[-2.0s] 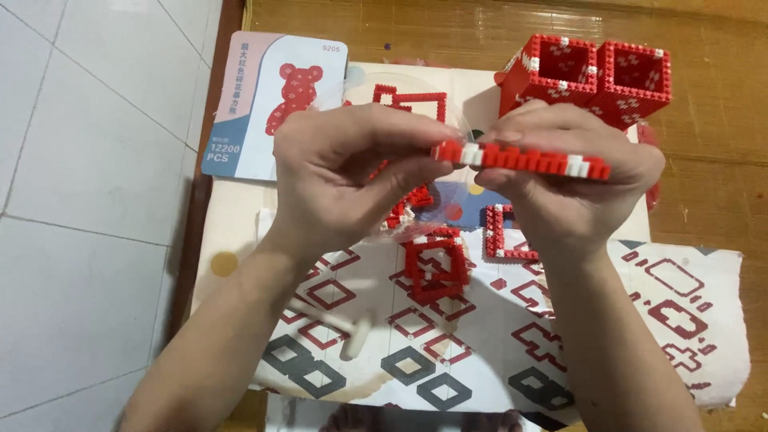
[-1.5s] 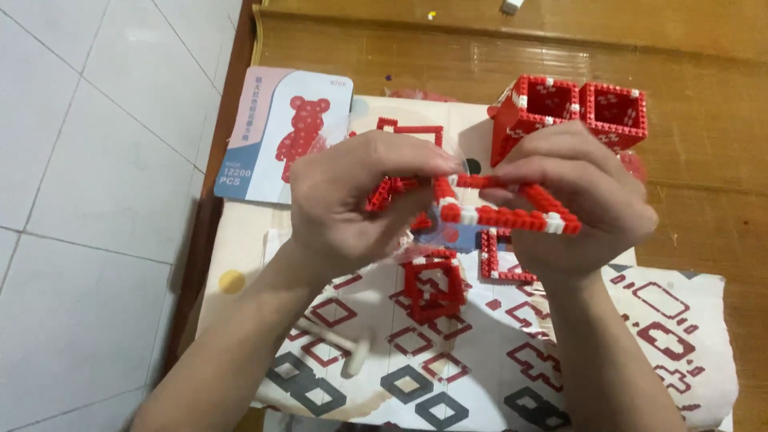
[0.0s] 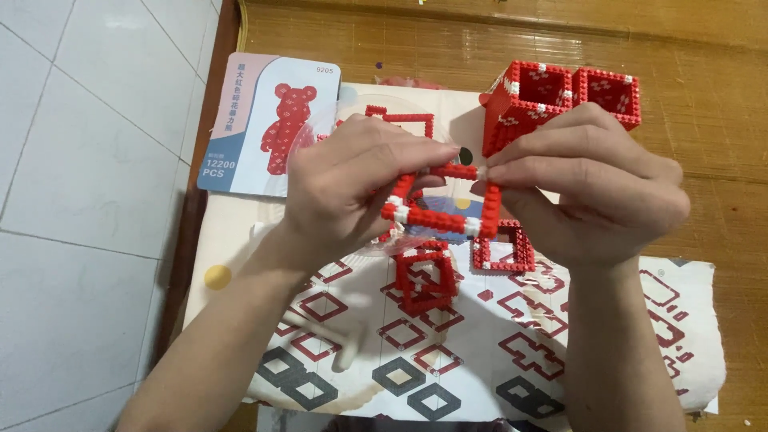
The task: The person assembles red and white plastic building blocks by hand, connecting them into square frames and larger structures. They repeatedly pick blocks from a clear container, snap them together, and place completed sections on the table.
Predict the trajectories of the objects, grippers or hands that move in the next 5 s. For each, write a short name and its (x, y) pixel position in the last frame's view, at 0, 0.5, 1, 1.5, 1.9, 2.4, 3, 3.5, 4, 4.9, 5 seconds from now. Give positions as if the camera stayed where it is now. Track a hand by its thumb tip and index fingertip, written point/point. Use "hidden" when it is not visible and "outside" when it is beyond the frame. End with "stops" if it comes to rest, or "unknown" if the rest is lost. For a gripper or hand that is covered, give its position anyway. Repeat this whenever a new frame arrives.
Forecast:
red and white square block frame: (443, 200) (585, 53) (433, 151) (409, 168) (415, 169) (413, 168) (425, 174) stops
clear plastic container of red blocks: (378, 168) (374, 170) (282, 101) (277, 105) stops
small white mallet: (324, 331) (324, 331) (324, 331) (329, 347) (420, 187) (416, 192) (390, 194) (388, 165) (405, 171) (428, 191) (427, 190)
left hand: (441, 174)/(449, 154) (319, 137)/(302, 169) (196, 108)/(219, 130) (292, 336)/(291, 319) (366, 205)/(384, 178) (369, 207)/(401, 175) (352, 203)/(382, 173) (350, 189)/(381, 150) (362, 190)/(412, 150) (368, 203)/(420, 177) (364, 209)/(417, 180)
right hand: (494, 160)/(495, 170) (567, 96)/(593, 104) (443, 175)/(450, 178) (405, 208)/(417, 124) (426, 195)/(431, 108) (424, 195)/(435, 101) (449, 184)/(441, 103) (449, 194)/(441, 102) (445, 200)/(462, 91) (442, 201)/(471, 93) (442, 201)/(469, 92)

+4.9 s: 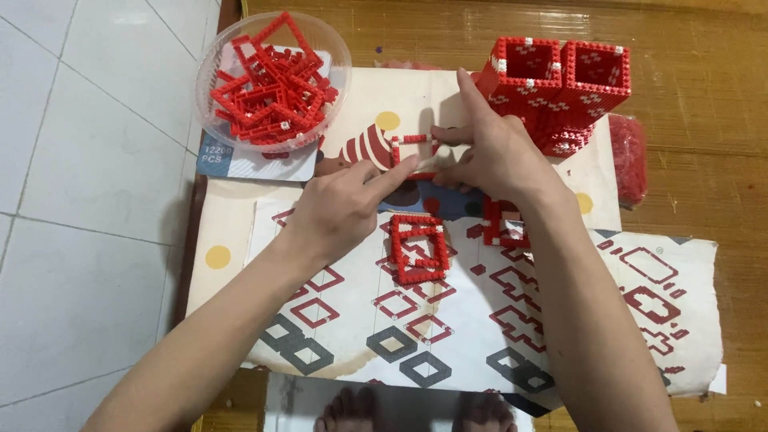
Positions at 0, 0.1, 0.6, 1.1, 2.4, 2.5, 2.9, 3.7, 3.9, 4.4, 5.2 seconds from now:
red and white square block frame: (414, 157) (415, 157) (410, 160) (392, 140) (330, 170) (323, 170) (286, 194) (317, 202) (285, 200) stops
small white mallet: (416, 166) (417, 165) (412, 171) (371, 206) (262, 260) stops
red partial block frame: (419, 254) (419, 254) (419, 254) (419, 254) (419, 254) (419, 254) (419, 254) (419, 254) (420, 257) (421, 215) (424, 130)
left hand: (363, 182)/(413, 154) (360, 188)/(411, 158) (358, 189)/(412, 156) (336, 207)/(351, 198) (330, 180)/(336, 146) (323, 173)/(333, 146) (281, 194)/(305, 172) (295, 220)/(307, 216) (240, 152)/(270, 148) (263, 82)/(272, 76) (320, 231)/(341, 185)
right hand: (436, 178)/(463, 69) (435, 178)/(461, 68) (438, 181)/(446, 77) (436, 143)/(407, 96) (366, 234)/(378, 153) (357, 229)/(375, 158) (411, 223)/(424, 165) (443, 317)/(423, 205) (420, 304)/(399, 210) (387, 205)/(377, 105) (444, 123)/(436, 127)

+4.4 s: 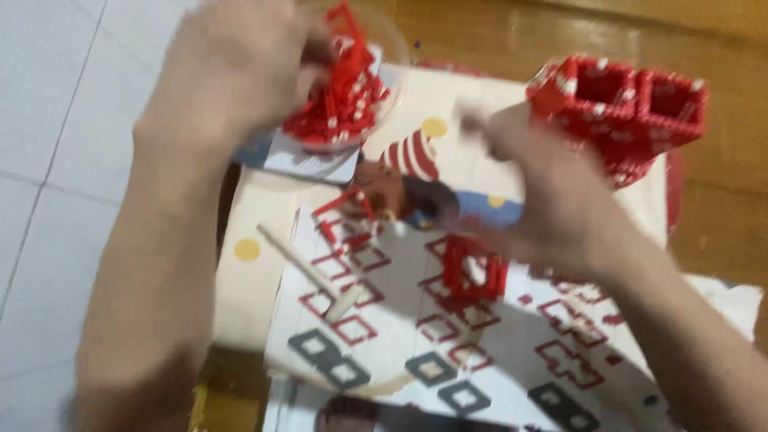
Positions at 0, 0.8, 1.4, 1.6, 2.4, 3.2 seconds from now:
red partial block frame: (473, 235) (493, 151) (482, 188) (488, 187) (521, 153) (488, 163)
left hand: (323, 78)/(331, 71) (363, 239)/(389, 193) (475, 203)/(475, 193) (461, 181)/(469, 173) (454, 161)/(453, 168) (460, 202)/(454, 173)
right hand: (445, 224)/(450, 120) (520, 146)/(512, 150) (497, 184)/(499, 176) (500, 167)/(501, 161) (513, 258)/(545, 115) (493, 195)/(495, 167)

